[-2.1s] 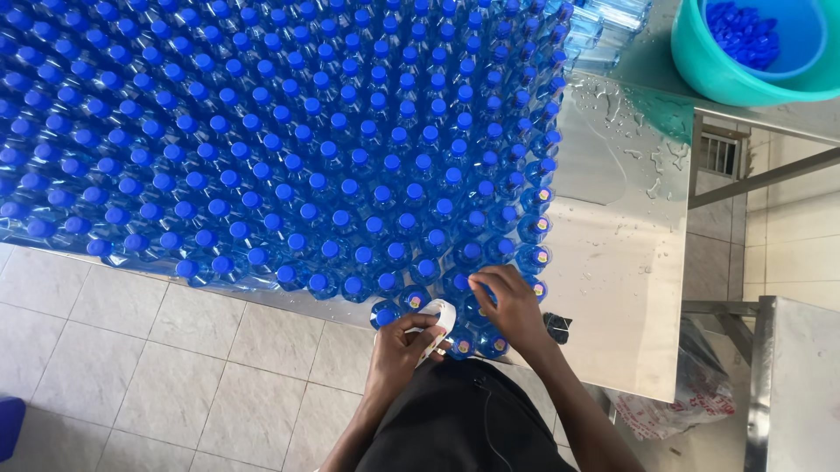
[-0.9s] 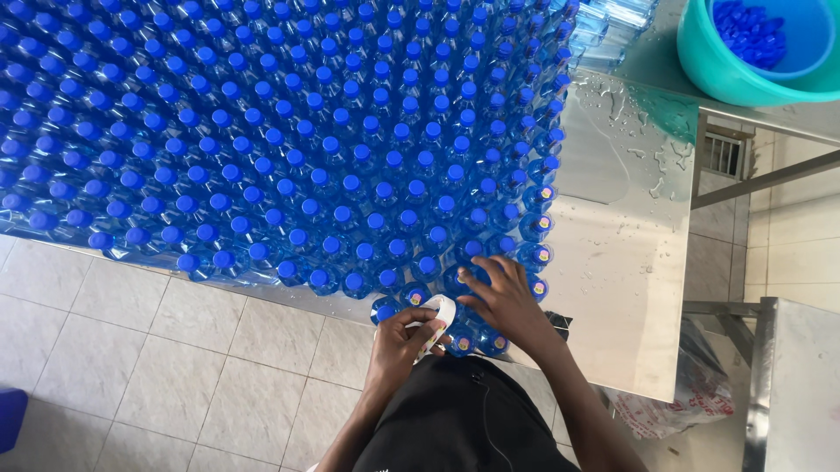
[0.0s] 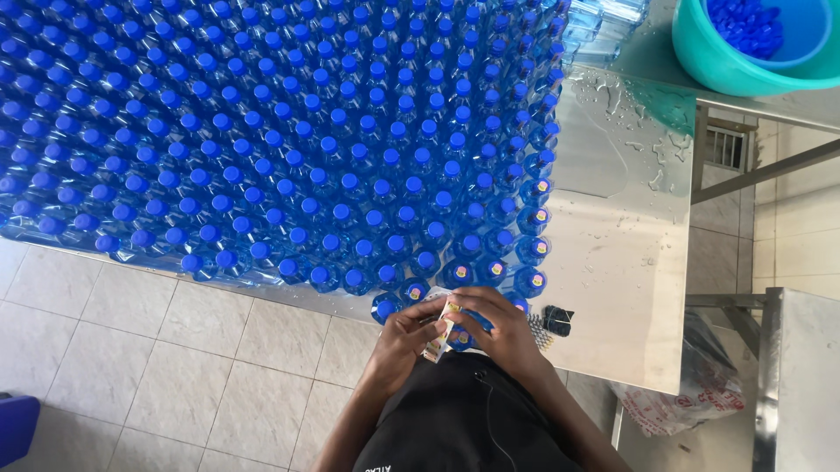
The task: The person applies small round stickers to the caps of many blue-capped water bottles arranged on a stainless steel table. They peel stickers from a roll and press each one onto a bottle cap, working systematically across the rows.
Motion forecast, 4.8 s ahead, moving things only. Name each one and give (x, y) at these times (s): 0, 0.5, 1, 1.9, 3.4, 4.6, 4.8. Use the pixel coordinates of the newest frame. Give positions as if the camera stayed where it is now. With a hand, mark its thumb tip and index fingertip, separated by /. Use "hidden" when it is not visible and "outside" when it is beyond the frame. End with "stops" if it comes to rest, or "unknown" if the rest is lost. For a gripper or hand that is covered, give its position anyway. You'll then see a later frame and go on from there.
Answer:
small round sticker: (453, 308) (451, 310) (467, 303) (471, 244) stops
small round sticker: hidden hidden hidden hidden (449, 303) (448, 315) (454, 324)
left hand: (446, 323)/(451, 301) (449, 320)/(448, 310) (454, 325)/(449, 316) (440, 319)/(435, 309) (444, 314)/(458, 317) (443, 323)/(452, 343) (447, 326)/(449, 352)
right hand: (453, 320)/(449, 302) (453, 321)/(453, 313) (472, 303)/(466, 303) (473, 247)/(473, 242) (453, 297)/(456, 293) (456, 328)/(450, 316) (461, 323)/(454, 322)

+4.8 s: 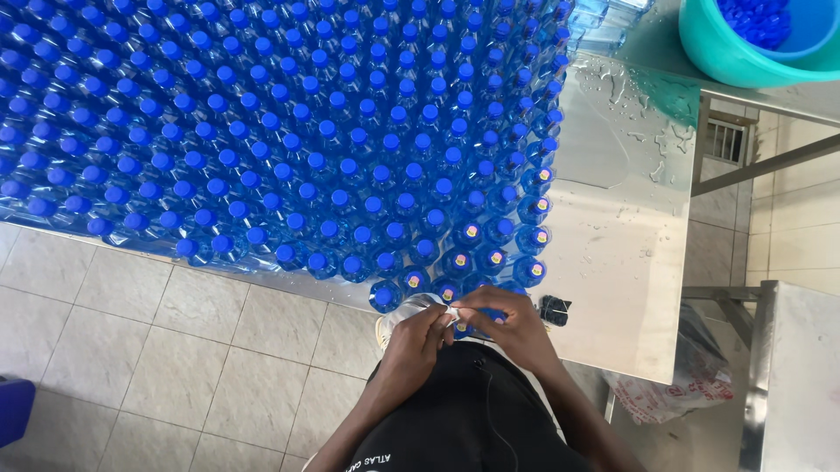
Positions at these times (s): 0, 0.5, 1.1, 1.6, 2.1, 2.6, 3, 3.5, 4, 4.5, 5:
white sticker roll strip: (430, 311) (436, 301) (438, 294) (438, 295) (438, 296) (436, 295) (438, 296) (438, 295) (430, 306) (442, 310) (434, 309)
small round sticker: (453, 312) (512, 230) (506, 227) stops
small round sticker: hidden hidden hidden hidden hidden hidden hidden (449, 297) (451, 313) (465, 303) (518, 190)
left hand: (446, 314)/(447, 340) (441, 313)/(449, 329) (438, 306)/(451, 317) (437, 305)/(452, 318) (438, 307)/(450, 321) (434, 301)/(450, 309) (442, 305)/(454, 321) (441, 311)/(451, 320) (450, 320)/(445, 346) (448, 320)/(446, 343) (443, 321)/(456, 337)
right hand: (460, 311)/(453, 310) (515, 236)/(515, 230) (507, 233)/(506, 226) (524, 247)/(504, 231) (529, 247)/(501, 228) (499, 265)/(489, 251) (450, 299)/(454, 285) (450, 317)/(448, 294) (460, 320)/(452, 312) (470, 305)/(465, 302) (520, 195)/(519, 187)

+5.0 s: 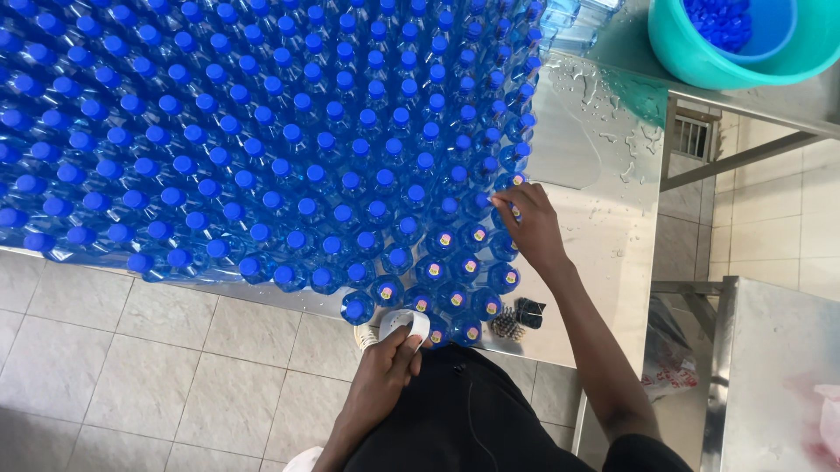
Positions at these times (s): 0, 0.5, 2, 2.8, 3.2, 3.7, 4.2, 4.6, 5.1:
small round sticker: hidden hidden hidden (416, 321) (410, 331) (431, 304) (423, 219) (456, 204) (451, 205)
left hand: (417, 337)/(430, 352) (412, 333)/(427, 331) (411, 323)/(419, 338) (412, 336)/(423, 337) (410, 341)/(411, 360) (408, 344)/(404, 368) (398, 345)/(399, 363) (396, 341)/(410, 324) (396, 339)/(413, 343)
right hand: (494, 204)/(494, 196) (484, 201)/(486, 195) (417, 322)/(412, 293) (421, 333)/(415, 315) (420, 335)/(412, 327) (435, 304)/(432, 303) (423, 222)/(423, 217) (456, 206)/(456, 200) (453, 210)/(454, 204)

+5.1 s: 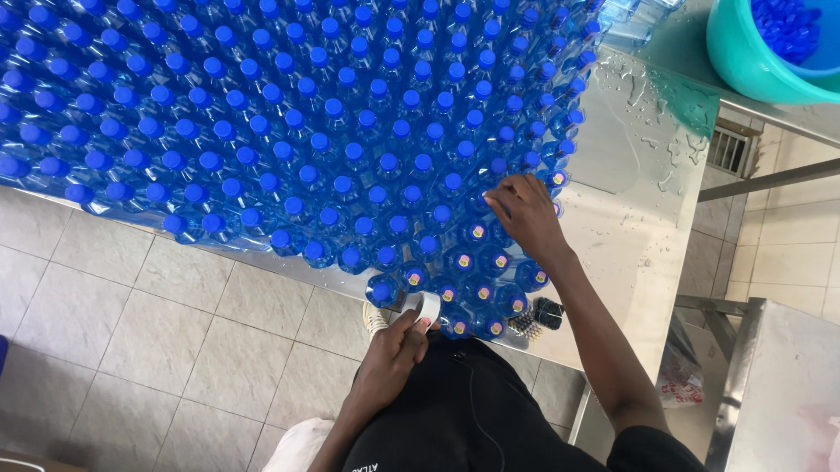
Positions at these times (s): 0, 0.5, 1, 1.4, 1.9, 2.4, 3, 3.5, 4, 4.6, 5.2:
white sticker roll strip: (423, 308) (422, 309) (416, 309) (420, 308) (427, 310) (410, 324) (426, 329) (434, 315) (431, 306) (431, 301) (421, 302)
small round sticker: hidden hidden hidden hidden (432, 304) (433, 321) (451, 321) (510, 166) (500, 163) stops
left hand: (423, 324)/(438, 330) (421, 324)/(436, 333) (415, 318)/(434, 327) (419, 313)/(437, 318) (424, 322)/(444, 335) (430, 332)/(426, 349) (443, 337)/(427, 358) (438, 329)/(452, 335) (433, 319)/(449, 328) (432, 314)/(449, 325) (420, 309)/(441, 321)
right hand: (488, 201)/(490, 195) (496, 215)/(484, 202) (493, 218)/(485, 201) (450, 294)/(440, 268) (441, 301)/(438, 290) (441, 330)/(435, 315) (456, 321)/(449, 323) (514, 168)/(514, 162) (501, 164)/(503, 158) (511, 180)/(497, 171) (506, 193)/(501, 169)

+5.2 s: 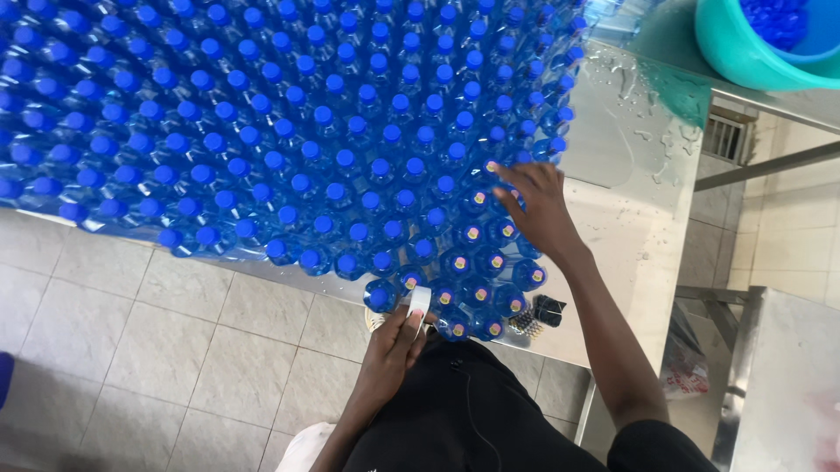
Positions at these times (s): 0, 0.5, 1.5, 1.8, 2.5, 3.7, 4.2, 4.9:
white sticker roll strip: (417, 307) (425, 309) (422, 330) (435, 326) (440, 306) (436, 305) (430, 302) (422, 314)
small round sticker: hidden (429, 312) (439, 329) (455, 313) (529, 156) stops
left hand: (417, 314)/(439, 325) (428, 326)/(449, 325) (436, 339)/(433, 360) (443, 335)/(454, 350) (442, 315)/(462, 329) (436, 314)/(456, 326) (430, 308)/(454, 312) (418, 324)/(440, 326)
right hand: (499, 193)/(494, 169) (435, 300)/(433, 293) (449, 328)/(437, 325) (459, 308)/(448, 310) (527, 155)/(529, 150) (555, 173)/(524, 163) (470, 293)/(454, 279) (452, 310)/(439, 290)

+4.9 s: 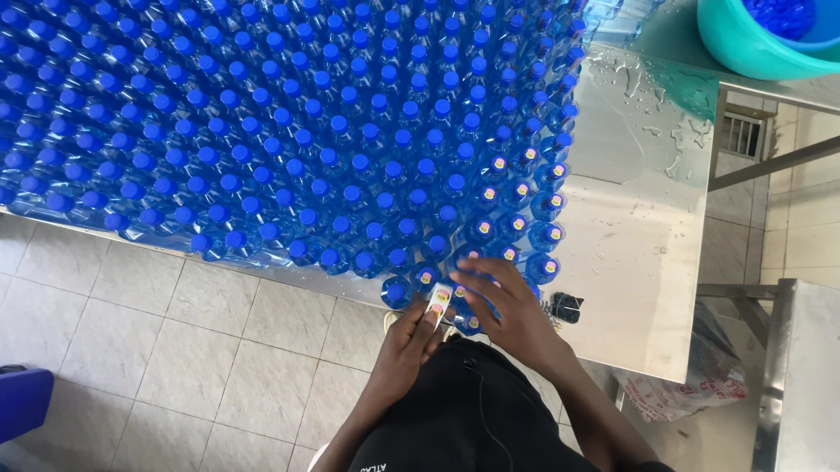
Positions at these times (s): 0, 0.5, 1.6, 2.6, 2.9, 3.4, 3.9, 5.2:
white sticker roll strip: (437, 303) (428, 315) (456, 297) (459, 288) (457, 287) (453, 280) (444, 288) (442, 309)
small round sticker: (442, 296) (448, 316) (580, 137) (566, 143) stops
left hand: (434, 311)/(455, 315) (445, 325)/(456, 333) (461, 313)/(479, 316) (463, 301)/(480, 312) (460, 301)/(477, 310) (452, 291)/(471, 298) (451, 300)/(470, 308) (455, 317)/(451, 341)
right hand: (466, 297)/(453, 277) (456, 322)/(449, 310) (581, 136)/(581, 137) (562, 145)/(560, 139) (603, 156)/(562, 148) (563, 162)/(553, 150) (463, 281)/(463, 272) (467, 306)/(461, 310)

